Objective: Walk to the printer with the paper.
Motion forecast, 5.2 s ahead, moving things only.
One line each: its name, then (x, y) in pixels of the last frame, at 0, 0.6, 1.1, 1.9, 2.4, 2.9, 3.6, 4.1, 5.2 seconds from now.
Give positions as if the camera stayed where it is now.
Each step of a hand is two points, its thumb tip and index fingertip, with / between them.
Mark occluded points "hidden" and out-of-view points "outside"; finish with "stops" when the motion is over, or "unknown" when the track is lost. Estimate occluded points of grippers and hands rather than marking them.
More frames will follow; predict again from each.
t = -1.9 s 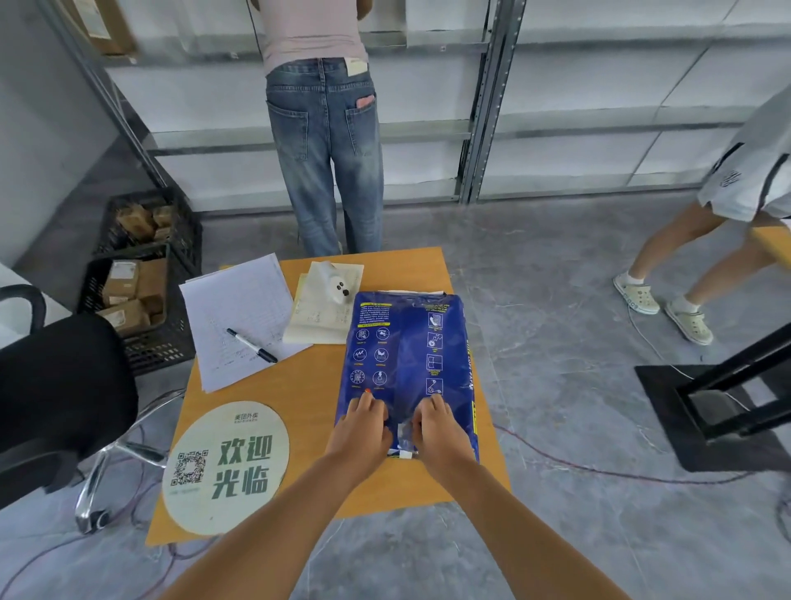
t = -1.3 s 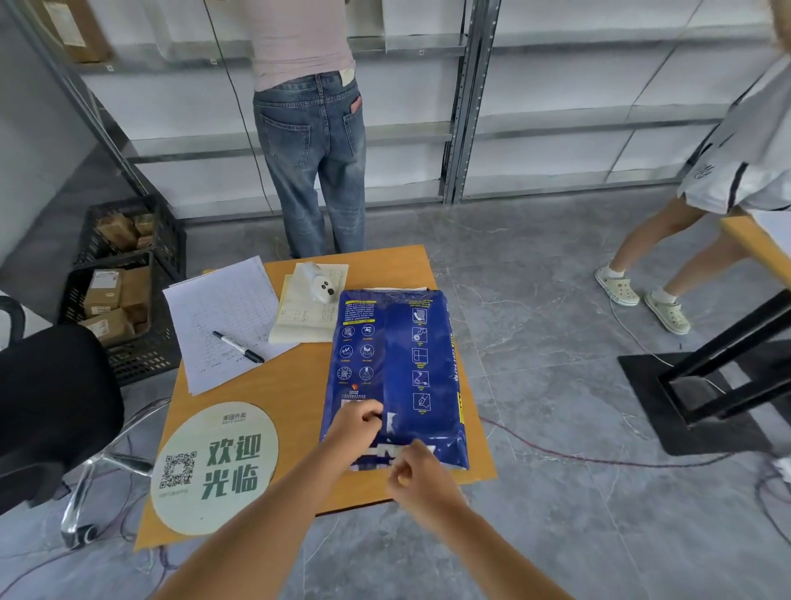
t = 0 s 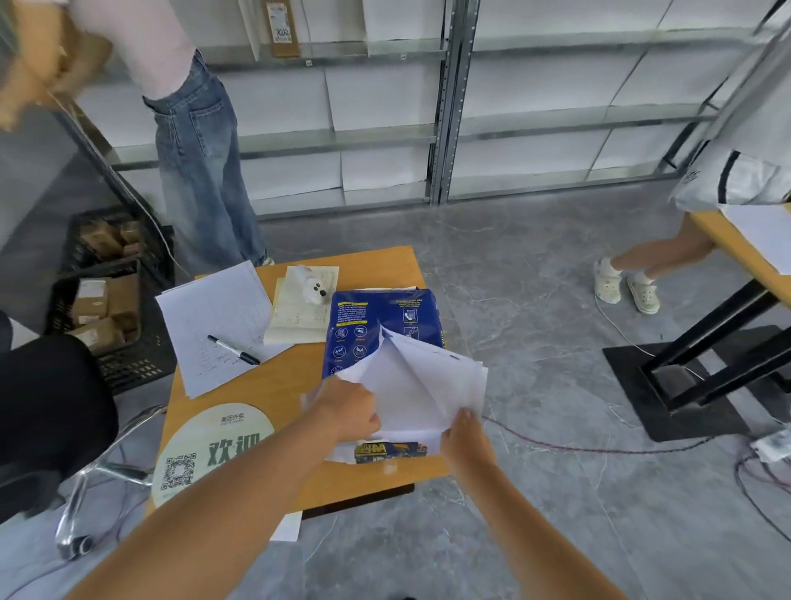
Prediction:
blue paper package: (386, 361) (381, 365) (381, 367) (364, 369) (364, 369) (364, 369) (364, 369) (364, 369) hidden
stack of white paper: (393, 398) (393, 398) (393, 398) (390, 412) (393, 433) (394, 446) (368, 527) outside hidden
left hand: (372, 408)/(354, 416) (329, 438)/(324, 444) (322, 442)/(318, 445) (335, 456)/(336, 458) (333, 445)/(341, 436) (345, 446)/(348, 444) (291, 539)/(303, 527) outside unknown
right hand: (455, 431)/(458, 420) (450, 427)/(449, 429) (431, 422)/(435, 428) (445, 440)/(442, 443) (435, 443)/(433, 440) (420, 428)/(426, 433) (411, 543)/(413, 510) outside unknown

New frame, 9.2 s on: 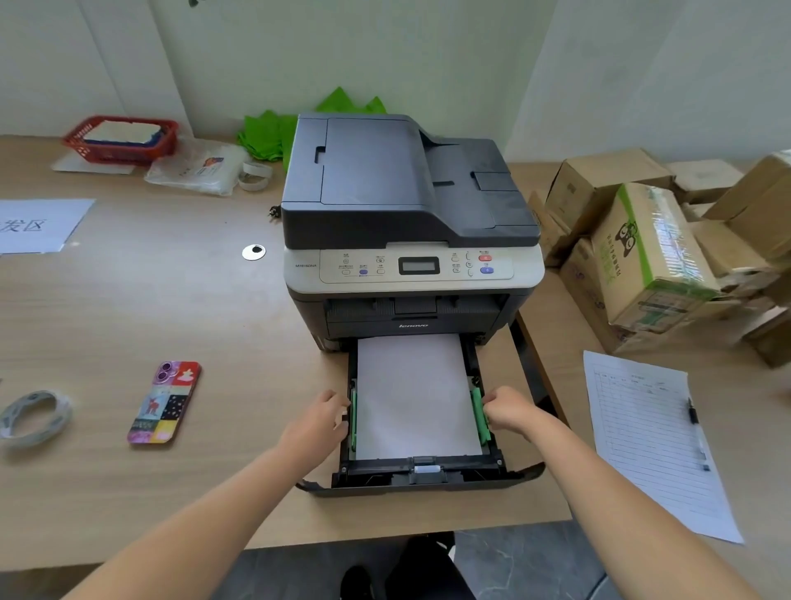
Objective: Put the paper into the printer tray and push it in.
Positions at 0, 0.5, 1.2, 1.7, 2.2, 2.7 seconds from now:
black printer paper tray: (418, 430) (418, 430) (418, 427) (412, 381) (411, 354) (412, 343)
left hand: (343, 420)/(347, 405) (352, 439)/(363, 425) (396, 487)/(404, 417) (391, 414)/(384, 412) (387, 374)/(387, 362) (387, 359)/(386, 348)
right hand: (494, 413)/(485, 409) (490, 421)/(484, 412) (466, 382)/(460, 377) (453, 410)/(443, 417) (458, 375)/(451, 357) (445, 358)/(449, 348)

